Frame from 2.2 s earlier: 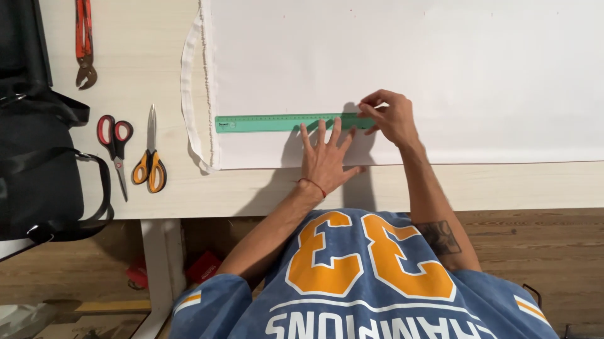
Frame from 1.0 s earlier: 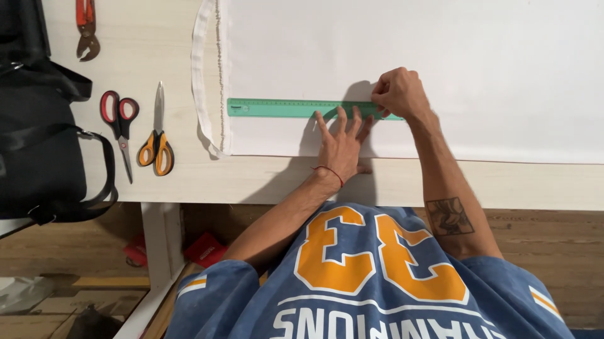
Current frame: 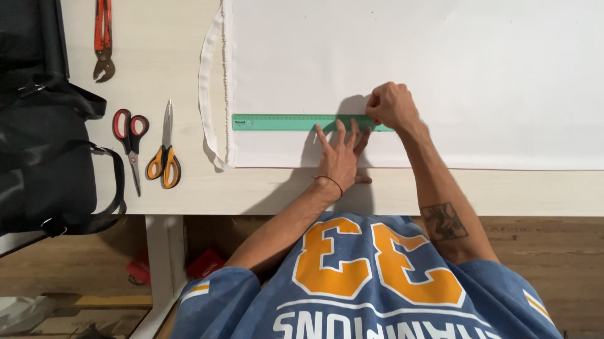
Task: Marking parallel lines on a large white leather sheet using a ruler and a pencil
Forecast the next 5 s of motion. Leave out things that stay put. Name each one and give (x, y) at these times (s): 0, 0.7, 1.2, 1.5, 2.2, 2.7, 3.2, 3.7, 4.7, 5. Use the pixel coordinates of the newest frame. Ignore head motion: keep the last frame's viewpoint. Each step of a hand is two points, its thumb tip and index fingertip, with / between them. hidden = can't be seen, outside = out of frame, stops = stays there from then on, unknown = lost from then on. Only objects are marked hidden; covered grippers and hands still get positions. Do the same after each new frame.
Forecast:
green plastic ruler: (316, 122) (318, 121) (319, 124) (330, 124) (450, 125) (455, 122) stops
small red marking pencil stub: hidden (441, 88) (411, 142) (412, 137) hidden hidden hidden hidden hidden hidden
left hand: (371, 181)/(369, 129) (367, 181)/(368, 129) (307, 169)/(288, 134) (306, 182)/(287, 140) (418, 175)/(404, 131) (421, 170)/(407, 126) (420, 169)/(410, 127) (425, 170)/(416, 128) stops
right hand: (365, 111)/(369, 111) (438, 85)/(446, 83) (413, 146)/(411, 143) (410, 141)/(410, 140) (537, 137)/(534, 135) (541, 138)/(539, 133) (541, 137)/(540, 132) (523, 119)/(527, 116) (433, 108)/(436, 106) (431, 105)/(434, 103)

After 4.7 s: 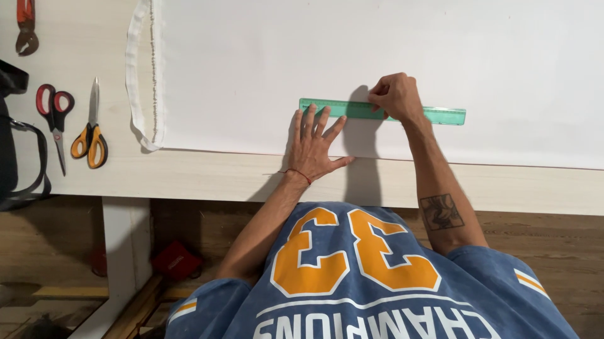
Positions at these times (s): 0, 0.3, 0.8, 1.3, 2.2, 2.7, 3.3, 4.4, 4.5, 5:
small red marking pencil stub: hidden hidden hidden hidden (482, 86) (445, 91) (430, 103) hidden hidden hidden
left hand: (355, 160)/(346, 117) (355, 161)/(346, 117) (355, 163)/(345, 118) (354, 164)/(345, 119) (362, 156)/(340, 118) (424, 170)/(419, 119) (420, 171)/(413, 123) (416, 172)/(414, 127) stops
right hand: (368, 99)/(371, 97) (367, 97)/(370, 94) (366, 96)/(368, 93) (364, 98)/(367, 95) (482, 87)/(488, 81) (443, 92)/(447, 88) (432, 105)/(433, 103) (422, 108)/(425, 106) (421, 106)/(425, 104) (419, 103)/(423, 101)

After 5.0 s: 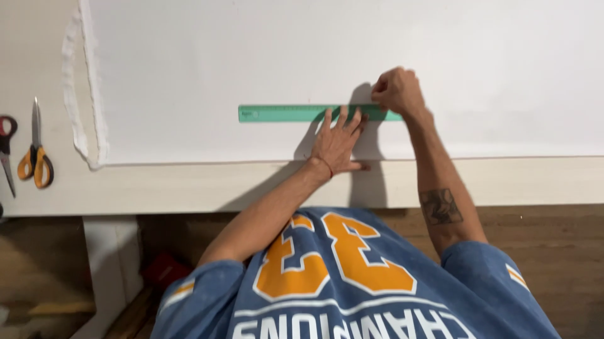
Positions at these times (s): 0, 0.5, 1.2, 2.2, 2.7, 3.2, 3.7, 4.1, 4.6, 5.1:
green plastic ruler: (321, 113) (322, 111) (324, 111) (450, 110) stops
small red marking pencil stub: hidden hidden (425, 124) (500, 120) (537, 118) (539, 113) (443, 92) (437, 91) hidden hidden
left hand: (367, 168)/(361, 123) (366, 167)/(361, 122) (302, 149)/(287, 115) (411, 156)/(400, 118) (414, 155)/(403, 115) (416, 153)/(405, 113) (421, 158)/(411, 115) stops
right hand: (370, 97)/(375, 95) (371, 91)/(372, 89) (428, 123)/(424, 121) (538, 117)/(534, 115) (541, 120)/(537, 119) (541, 110)/(542, 109) (441, 95)/(444, 90) (437, 93)/(437, 90) stops

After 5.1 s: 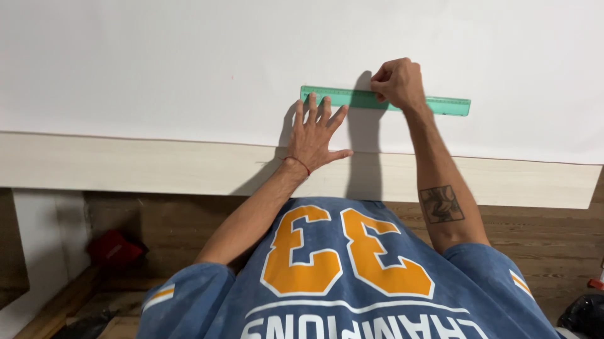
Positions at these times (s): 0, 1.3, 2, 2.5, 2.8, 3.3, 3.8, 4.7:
green plastic ruler: (385, 101) (374, 124) (351, 109) (384, 150) (427, 132) (453, 104) stops
left hand: (352, 154)/(346, 105) (354, 161)/(344, 119) (353, 117)/(348, 62) (363, 170)/(356, 125) (384, 178)/(381, 134) (404, 148)/(399, 108) (405, 147)/(402, 107) (411, 152)/(411, 106)
right hand: (370, 82)/(372, 84) (439, 146)/(436, 145) (376, 176)/(372, 171) (397, 180)/(391, 172) (446, 154)/(442, 148) (477, 119)/(477, 111) (479, 118)/(479, 111) (441, 90)/(442, 86)

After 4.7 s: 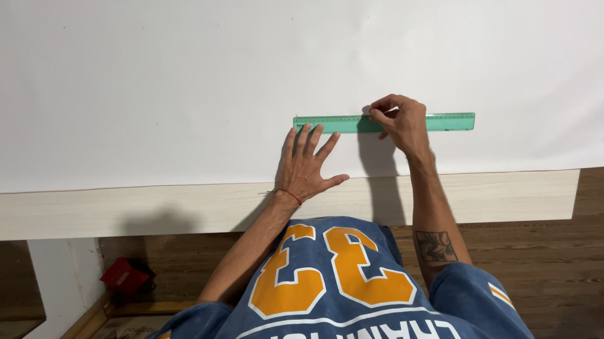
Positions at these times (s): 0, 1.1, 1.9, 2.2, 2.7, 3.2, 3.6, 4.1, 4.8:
green plastic ruler: (384, 122) (384, 124) (385, 124) (385, 127) (370, 151) (352, 98) (357, 81) stops
small red marking pencil stub: (371, 109) hidden hidden (381, 92) (384, 121) (387, 150) (389, 172) (401, 164) (414, 134)
left hand: (350, 178)/(340, 133) (351, 177)/(340, 132) (350, 177)/(340, 133) (348, 178)/(339, 136) (348, 183)/(338, 142) (355, 99)/(352, 35) (359, 80)/(363, 40) (356, 112)/(361, 42) (357, 112)/(362, 42)
right hand: (368, 113)/(370, 109) (366, 110)/(369, 107) (363, 109)/(366, 106) (378, 94)/(383, 89) (429, 168)/(426, 165) (364, 186)/(362, 179) (390, 173)/(388, 169) (400, 166)/(401, 161) (412, 133)/(418, 130)

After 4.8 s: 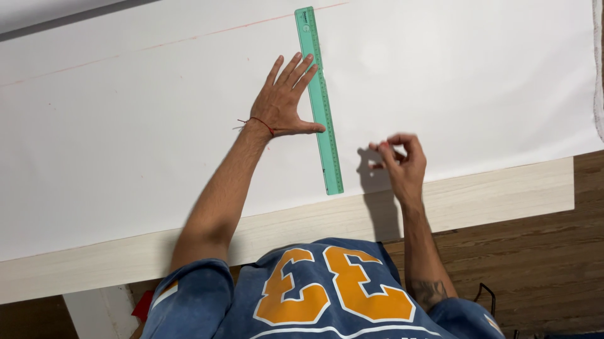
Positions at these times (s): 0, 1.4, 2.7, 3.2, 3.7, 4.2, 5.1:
green plastic ruler: (319, 101) (319, 100) (238, 154) (248, 123) (251, 119) stops
small red marking pencil stub: (384, 145) hidden (367, 203) (356, 207) (347, 199) (346, 199) (276, 69)
left hand: (325, 131)/(317, 65) (328, 128)/(317, 62) (251, 178)/(229, 119) (258, 149)/(243, 86) (261, 148)/(247, 83) stops
right hand: (382, 144)/(388, 141) (346, 172)/(353, 172) (364, 206)/(371, 199) (353, 211)/(359, 206) (345, 204)/(350, 198) (343, 201)/(348, 197) (270, 69)/(280, 68)

